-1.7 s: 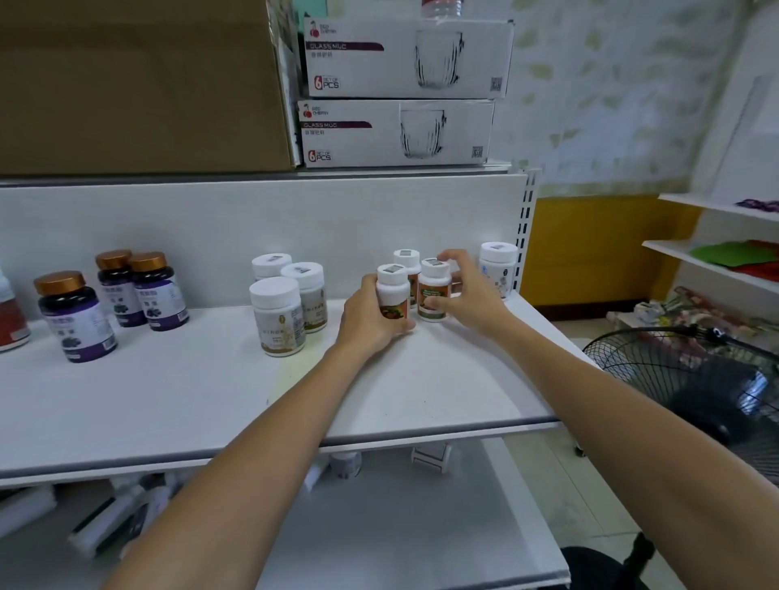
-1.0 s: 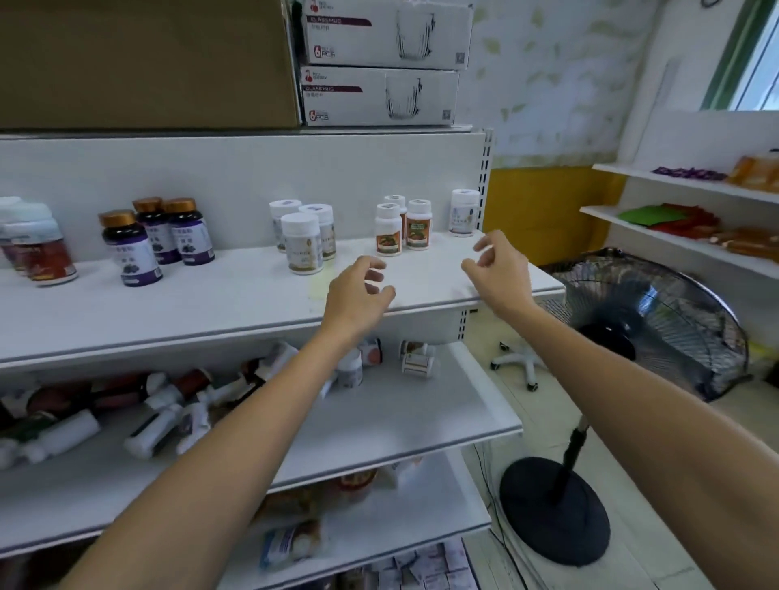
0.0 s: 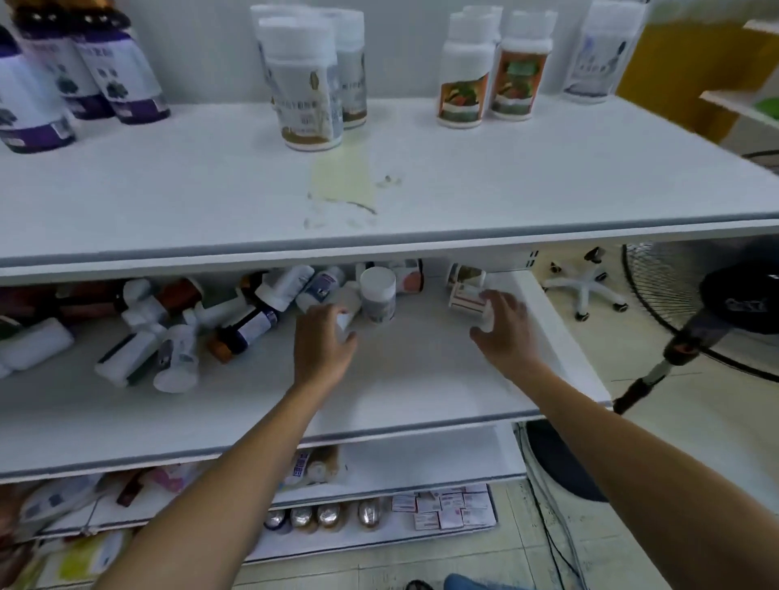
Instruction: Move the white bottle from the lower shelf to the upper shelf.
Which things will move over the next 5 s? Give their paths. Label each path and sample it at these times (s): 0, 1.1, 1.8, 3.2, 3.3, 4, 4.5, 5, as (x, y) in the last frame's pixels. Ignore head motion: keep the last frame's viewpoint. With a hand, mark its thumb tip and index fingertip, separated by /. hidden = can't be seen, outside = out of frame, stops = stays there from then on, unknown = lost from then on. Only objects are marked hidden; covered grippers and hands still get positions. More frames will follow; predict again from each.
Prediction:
white bottle with blue label: (344, 304) (244, 408) outside hidden hidden outside outside outside
small white bottle with orange and green label: (470, 302) (372, 389) (81, 445) outside outside outside outside outside
left hand: (353, 332)/(345, 311) (251, 395)/(255, 396) outside unknown
right hand: (476, 329)/(481, 296) (380, 378)/(370, 366) outside/(12, 415) outside outside outside outside outside

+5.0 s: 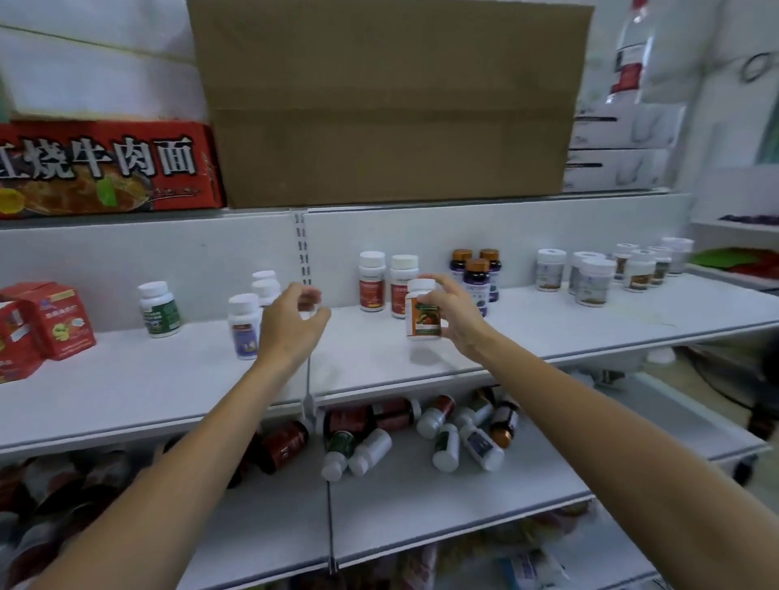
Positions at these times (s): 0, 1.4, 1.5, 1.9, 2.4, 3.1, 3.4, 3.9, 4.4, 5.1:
small white bottle with orange and green label: (424, 309) (732, 270) (715, 267) (672, 272) stops
wide white bottle with gold label: (597, 390) (597, 390) (597, 390) (597, 390) (597, 390) (597, 390) (597, 390) (588, 390) (598, 393) (659, 425)
small white bottle with orange and green label: (624, 378) (624, 378) (624, 378) (624, 378) (624, 378) (624, 378) (624, 378) (623, 377) (631, 378) (717, 404)
left hand: (321, 307)/(319, 295) (718, 291)/(704, 282) (710, 287)/(695, 279) (708, 313)/(696, 304) (721, 312)/(711, 305) (692, 425)/(683, 414) (644, 403)/(635, 392) (606, 399)/(574, 387) (601, 384)/(588, 386) (669, 410)/(649, 413)
right hand: (418, 298)/(417, 279) (737, 256)/(748, 243) (720, 256)/(729, 239) (678, 268)/(684, 248) (707, 283)/(716, 268) (726, 401)/(721, 398) (682, 387)/(676, 385) (633, 392)/(628, 369) (632, 385)/(642, 378) (719, 397)/(700, 396)

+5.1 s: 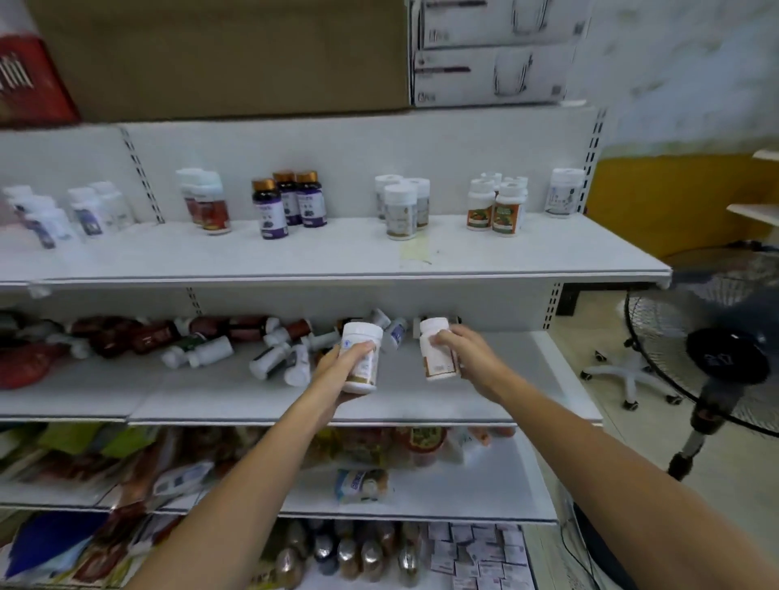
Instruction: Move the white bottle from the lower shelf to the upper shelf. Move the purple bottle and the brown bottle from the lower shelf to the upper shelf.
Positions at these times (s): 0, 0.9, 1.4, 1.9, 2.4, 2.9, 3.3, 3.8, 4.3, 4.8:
wide white bottle with gold label: (359, 356) (386, 229) (398, 210) (396, 218) (406, 220) stops
small white bottle with orange and green label: (437, 348) (475, 216) (498, 208) (489, 211) (480, 214) stops
brown bottle with pink label and white cap: (444, 323) (444, 323) (444, 323) (444, 323) (444, 323) (444, 323) (444, 323) (444, 323) (429, 328) (421, 335)
left hand: (370, 344)/(370, 346) (395, 213)/(396, 214) (407, 203)/(410, 201) (421, 220)/(380, 208) (415, 237)/(385, 208) (414, 334)/(412, 319) (378, 382)/(374, 362) (373, 360)/(365, 346) (344, 361)/(336, 342) (347, 370)/(338, 351)
right hand: (425, 339)/(428, 338) (453, 219)/(459, 201) (480, 189)/(483, 181) (472, 211)/(487, 180) (492, 209)/(499, 186) (480, 305)/(484, 302) (441, 350)/(446, 333) (430, 346)/(436, 323) (433, 333)/(435, 313) (420, 346)/(428, 322)

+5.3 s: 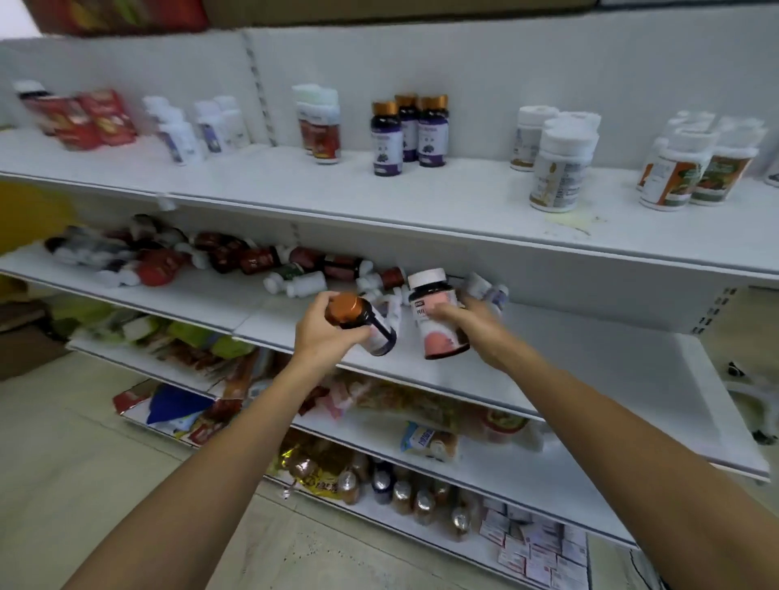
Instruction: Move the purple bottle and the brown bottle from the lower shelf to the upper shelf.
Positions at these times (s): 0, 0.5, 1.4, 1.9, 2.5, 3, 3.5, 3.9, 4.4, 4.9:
purple bottle with copper cap: (363, 324) (151, 312) (312, 139) (375, 133) (377, 115) hidden hidden hidden hidden hidden
brown bottle with pink label and white cap: (437, 315) (269, 287) (409, 142) (468, 144) (312, 125) outside outside outside outside (42, 110)
left hand: (373, 328)/(351, 301) (152, 278)/(186, 287) (347, 156)/(323, 125) (404, 160)/(370, 136) (269, 181)/(256, 166) outside outside outside outside (6, 142)/(21, 139)
right hand: (427, 310)/(432, 298) (254, 264)/(246, 276) (389, 121)/(405, 118) (458, 126)/(480, 109) (289, 119)/(313, 93) outside outside outside outside (35, 110)/(58, 87)

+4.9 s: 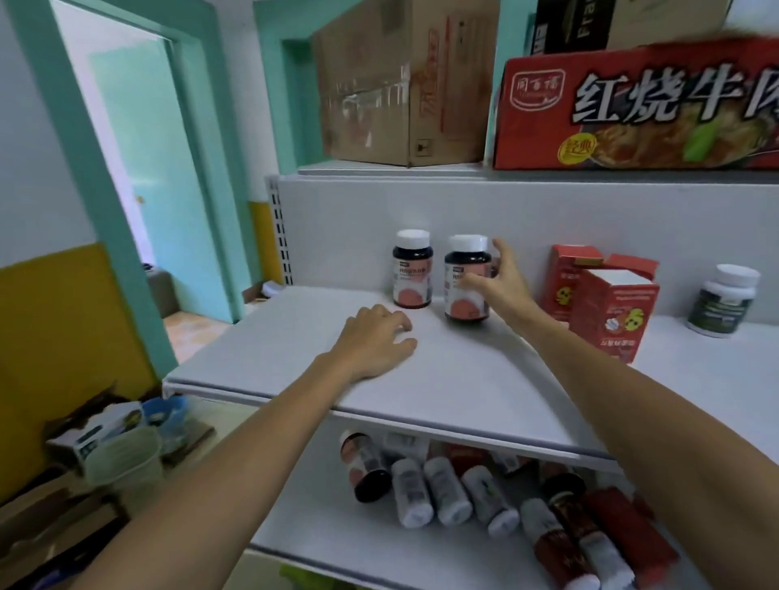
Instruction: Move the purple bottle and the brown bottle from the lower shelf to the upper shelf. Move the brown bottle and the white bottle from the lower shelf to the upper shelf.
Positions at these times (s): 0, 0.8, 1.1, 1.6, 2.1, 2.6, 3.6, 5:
brown bottle with pink label and white cap: (467, 280) (451, 275) stops
brown bottle with pink label and white cap: (365, 466) (365, 466) (365, 466) (365, 466) (365, 466) (359, 453) outside (414, 286)
wide white bottle with pale printed label: (411, 493) (411, 493) (411, 493) (411, 493) (411, 493) (390, 489) (493, 551) (560, 337)
left hand: (414, 337)/(409, 323) (410, 343)/(409, 326) (428, 374)/(432, 352) (367, 580)/(366, 544) (360, 493)/(352, 464) (372, 458)/(357, 438) outside/(389, 538) (443, 324)/(393, 286)
right hand: (462, 280)/(485, 242) (464, 314)/(494, 277) (504, 346)/(523, 304) (515, 518)/(517, 497) (419, 486)/(429, 472) (373, 478)/(391, 449) (487, 546)/(466, 500) (527, 344)/(567, 297)

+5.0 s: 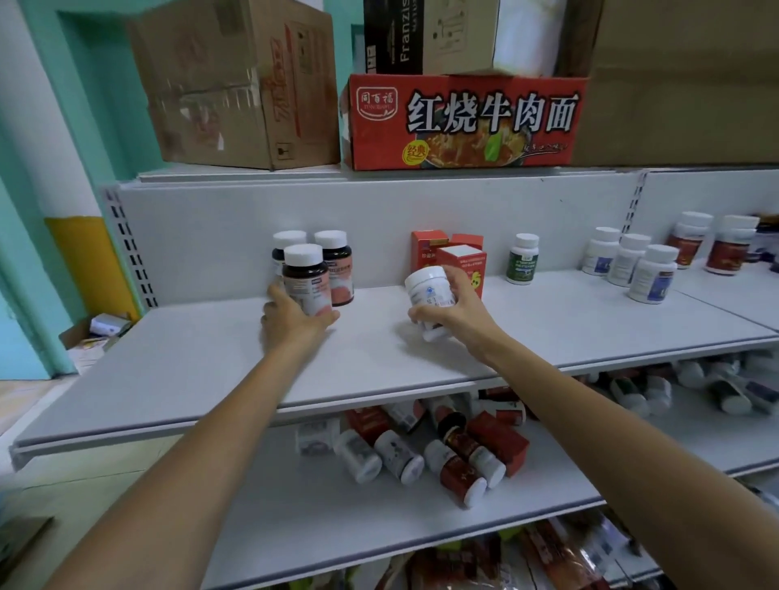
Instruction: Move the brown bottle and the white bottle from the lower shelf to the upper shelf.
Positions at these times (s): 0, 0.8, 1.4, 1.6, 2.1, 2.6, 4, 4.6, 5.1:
brown bottle with pink label and white cap: (307, 281) (385, 320) hidden hidden hidden hidden hidden hidden hidden
wide white bottle with pale printed label: (431, 302) outside outside outside outside outside outside outside outside
left hand: (337, 312)/(281, 287) outside outside outside outside outside outside outside outside
right hand: (409, 313)/(430, 270) outside outside outside outside outside outside outside outside

